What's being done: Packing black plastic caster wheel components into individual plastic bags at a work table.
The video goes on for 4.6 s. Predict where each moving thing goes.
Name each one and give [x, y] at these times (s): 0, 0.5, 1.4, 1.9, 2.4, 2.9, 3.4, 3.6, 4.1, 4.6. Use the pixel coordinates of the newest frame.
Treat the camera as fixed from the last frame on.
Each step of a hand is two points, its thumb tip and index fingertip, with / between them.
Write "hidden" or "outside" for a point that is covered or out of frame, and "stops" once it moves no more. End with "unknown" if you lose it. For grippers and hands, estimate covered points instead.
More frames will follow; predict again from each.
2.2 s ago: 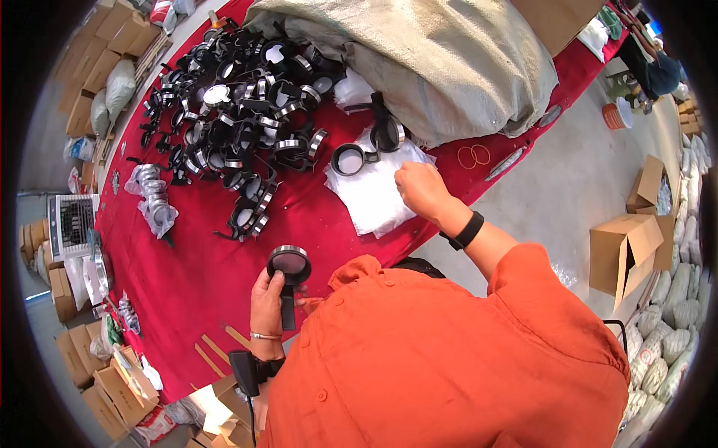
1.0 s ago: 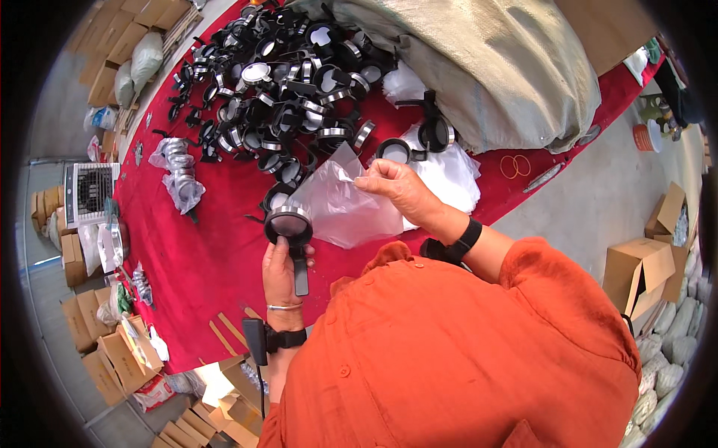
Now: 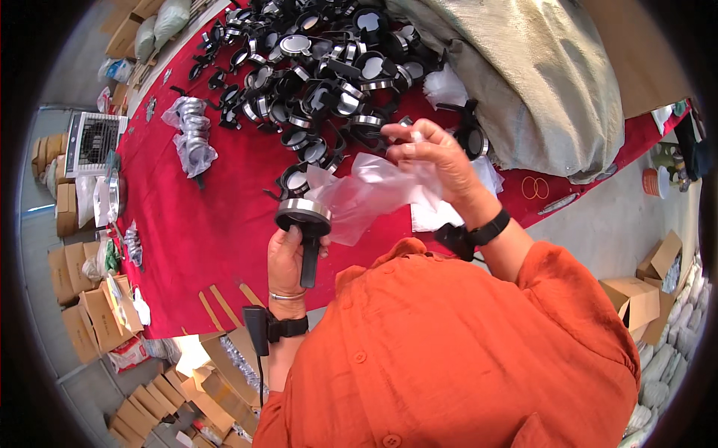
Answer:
black caster component with silver rim: [304, 216] [297, 214] [324, 230] [297, 222] [296, 215] [298, 221] [259, 196] [222, 175] [206, 169] [191, 169]
clear plastic bag: [361, 196] [344, 201] [316, 215] [296, 233] [298, 236] [299, 231] [263, 199] [229, 176] [208, 167] [192, 172]
clear plastic bag: hidden [385, 217] [363, 244] hidden hidden hidden hidden [355, 208] [375, 238] [323, 204]
left hand: [291, 224]/[315, 215] [290, 226]/[300, 215] [320, 241]/[312, 231] [300, 230]/[300, 228] [297, 232]/[292, 223] [308, 229]/[300, 219] [263, 205]/[260, 196] [224, 187]/[223, 188] [206, 178]/[200, 181] [289, 185]/[287, 171]
right hand: [411, 148]/[417, 140] [361, 196]/[367, 194] [336, 214]/[339, 212] [326, 280]/[328, 276] [318, 222]/[314, 202] [317, 217]/[314, 209] [309, 193]/[308, 177] [341, 179]/[343, 177] [368, 200]/[370, 199] [327, 164]/[317, 151]

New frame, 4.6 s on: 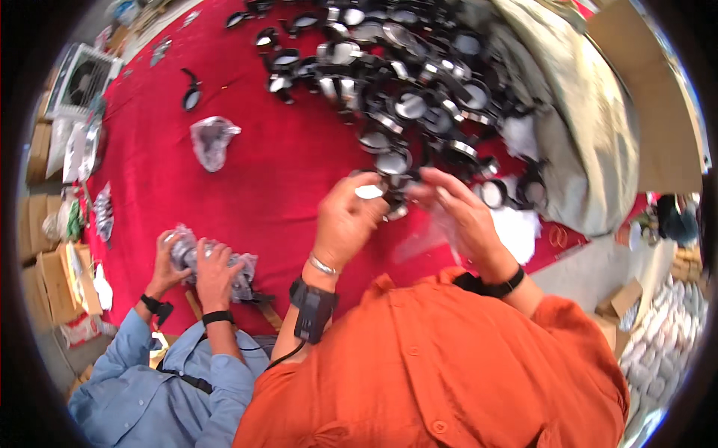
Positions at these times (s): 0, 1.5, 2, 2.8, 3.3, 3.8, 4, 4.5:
black caster component with silver rim: [390, 212] [390, 212] [381, 206] [381, 288] [396, 246] [400, 255] [399, 228] [302, 183]
clear plastic bag: [426, 233] [441, 262] [460, 247] [404, 249] [402, 253] [392, 274] [381, 250] [307, 181]
left hand: [383, 201]/[376, 182] [411, 263]/[405, 274] [348, 206]/[348, 186] [372, 305]/[361, 270] [387, 260]/[383, 254] [378, 271]/[373, 261] [312, 266]/[320, 263] [292, 189]/[291, 185]
right hand: [443, 192]/[425, 172] [448, 241]/[451, 243] [466, 232]/[466, 231] [417, 215]/[413, 220] [418, 287]/[412, 282] [412, 256]/[399, 240] [406, 227]/[397, 218] [403, 221]/[401, 196]

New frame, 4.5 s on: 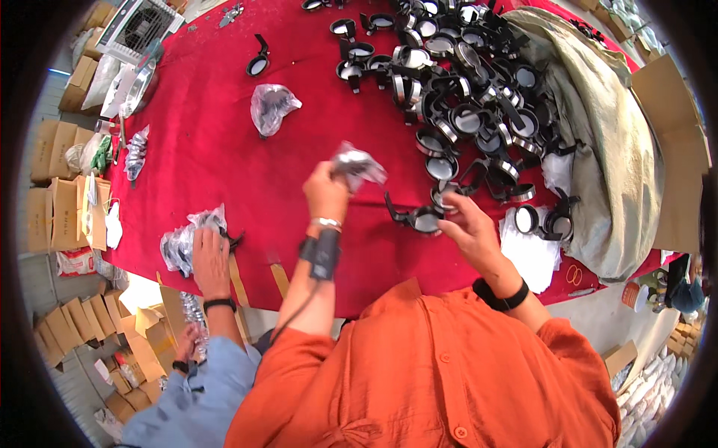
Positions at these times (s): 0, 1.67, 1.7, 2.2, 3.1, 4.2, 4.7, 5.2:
black caster component with silver rim: [355, 167] [268, 108] stops
clear plastic bag: [358, 167] [270, 112] stops
black caster component with silver rim: [425, 221] [401, 209] [402, 210] [428, 241] stops
clear plastic bag: hidden hidden hidden [516, 260] [476, 241] [441, 260] [461, 262] [463, 277]
left hand: [340, 172]/[340, 168] [391, 222]/[384, 201] [391, 224]/[384, 202] [454, 268]/[454, 253] [428, 274]/[430, 275] [405, 257]/[418, 262] [444, 262]/[436, 264] [456, 268]/[451, 275]
right hand: [443, 222]/[445, 199] [521, 254]/[528, 248] [521, 253]/[527, 248] [516, 274]/[517, 275] [480, 250]/[491, 241] [473, 244]/[455, 246] [463, 268]/[461, 261] [459, 266]/[451, 261]

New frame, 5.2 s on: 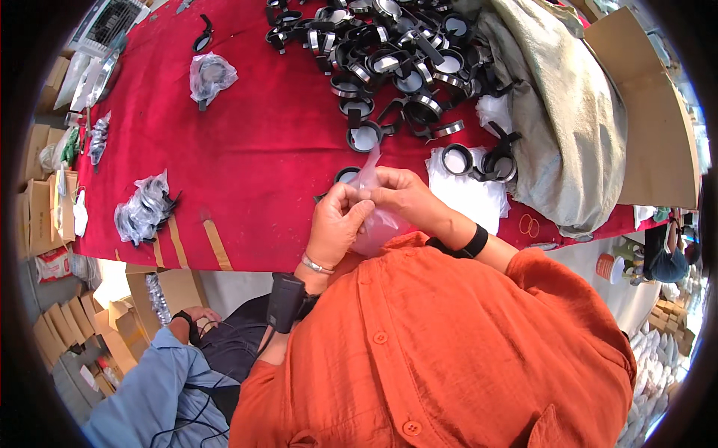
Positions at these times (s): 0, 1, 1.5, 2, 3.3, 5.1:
black caster component with silver rim: [349, 179] [349, 179] [349, 179] [338, 167] [355, 201] [261, 125]
clear plastic bag: [374, 207] [360, 206] [369, 216] [383, 188] [352, 178] [263, 129]
clear plastic bag: hidden hidden [428, 235] [430, 221] [405, 218] hidden
left hand: [365, 197]/[361, 206] [345, 200]/[338, 203] [331, 211]/[327, 222] [324, 188]/[320, 168] [330, 226]/[331, 206] [257, 137]/[256, 126]
right hand: [365, 192]/[359, 189] [353, 197]/[360, 200] [410, 192]/[417, 197] [412, 177]/[410, 178] [375, 175]/[373, 182] [322, 149]/[327, 133]

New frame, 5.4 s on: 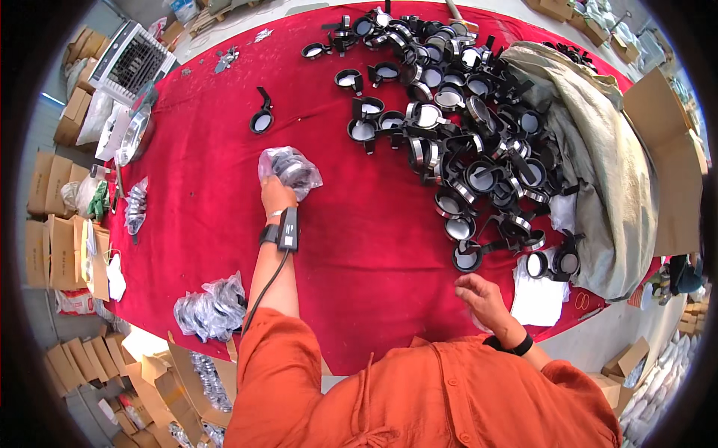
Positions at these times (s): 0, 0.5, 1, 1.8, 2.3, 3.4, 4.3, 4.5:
black caster component with silver rim: [467, 256] [467, 256] [467, 256] [467, 256] [467, 256] [454, 291] [440, 308] [458, 307]
clear plastic bag: [480, 319] [456, 305] [456, 337] [477, 323] [469, 331] [521, 296] [478, 315] [491, 300]
left hand: [283, 185]/[278, 179] [386, 261]/[378, 238] [449, 303]/[444, 301] [474, 310]/[465, 309] [432, 319]/[428, 321] [443, 303]/[439, 281] [430, 296]/[434, 288] [442, 299]/[442, 297]
right hand: [459, 291]/[457, 286] [451, 280]/[441, 270] [464, 297]/[454, 289] [477, 303]/[465, 300] [490, 314]/[484, 308] [521, 283]/[517, 279] [480, 307]/[479, 303] [499, 293]/[500, 295]

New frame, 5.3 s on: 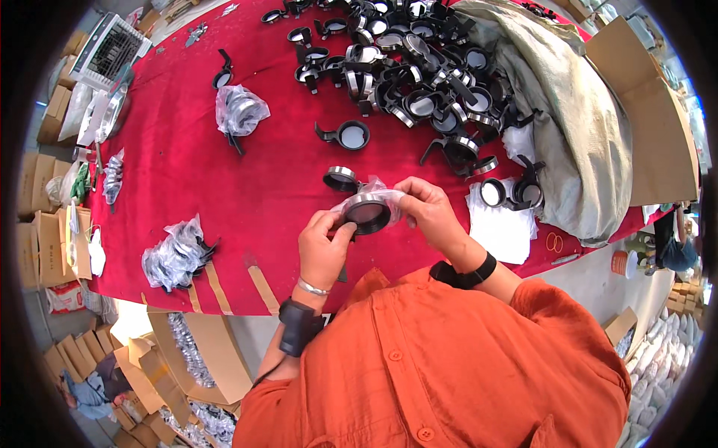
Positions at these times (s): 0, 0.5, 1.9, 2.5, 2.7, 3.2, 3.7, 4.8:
black caster component with silver rim: [367, 213] [338, 195] [242, 115] [249, 113] stops
clear plastic bag: [372, 199] [337, 204] [240, 112] [246, 113] stops
clear plastic bag: hidden hidden hidden hidden hidden [485, 230] [476, 240] [464, 227]
left hand: [352, 225]/[348, 220] [325, 208]/[321, 208] [246, 144]/[243, 136] [287, 208]/[289, 202] [306, 214]/[308, 209] [349, 233]/[351, 228] [450, 239]/[448, 236] [440, 219]/[432, 236]
right hand: [395, 196]/[391, 201] [374, 262]/[372, 258] [431, 222]/[431, 220] [489, 231]/[494, 230] [488, 230]/[493, 227] [498, 226]/[498, 226] [485, 245]/[485, 242] [490, 206]/[484, 213]

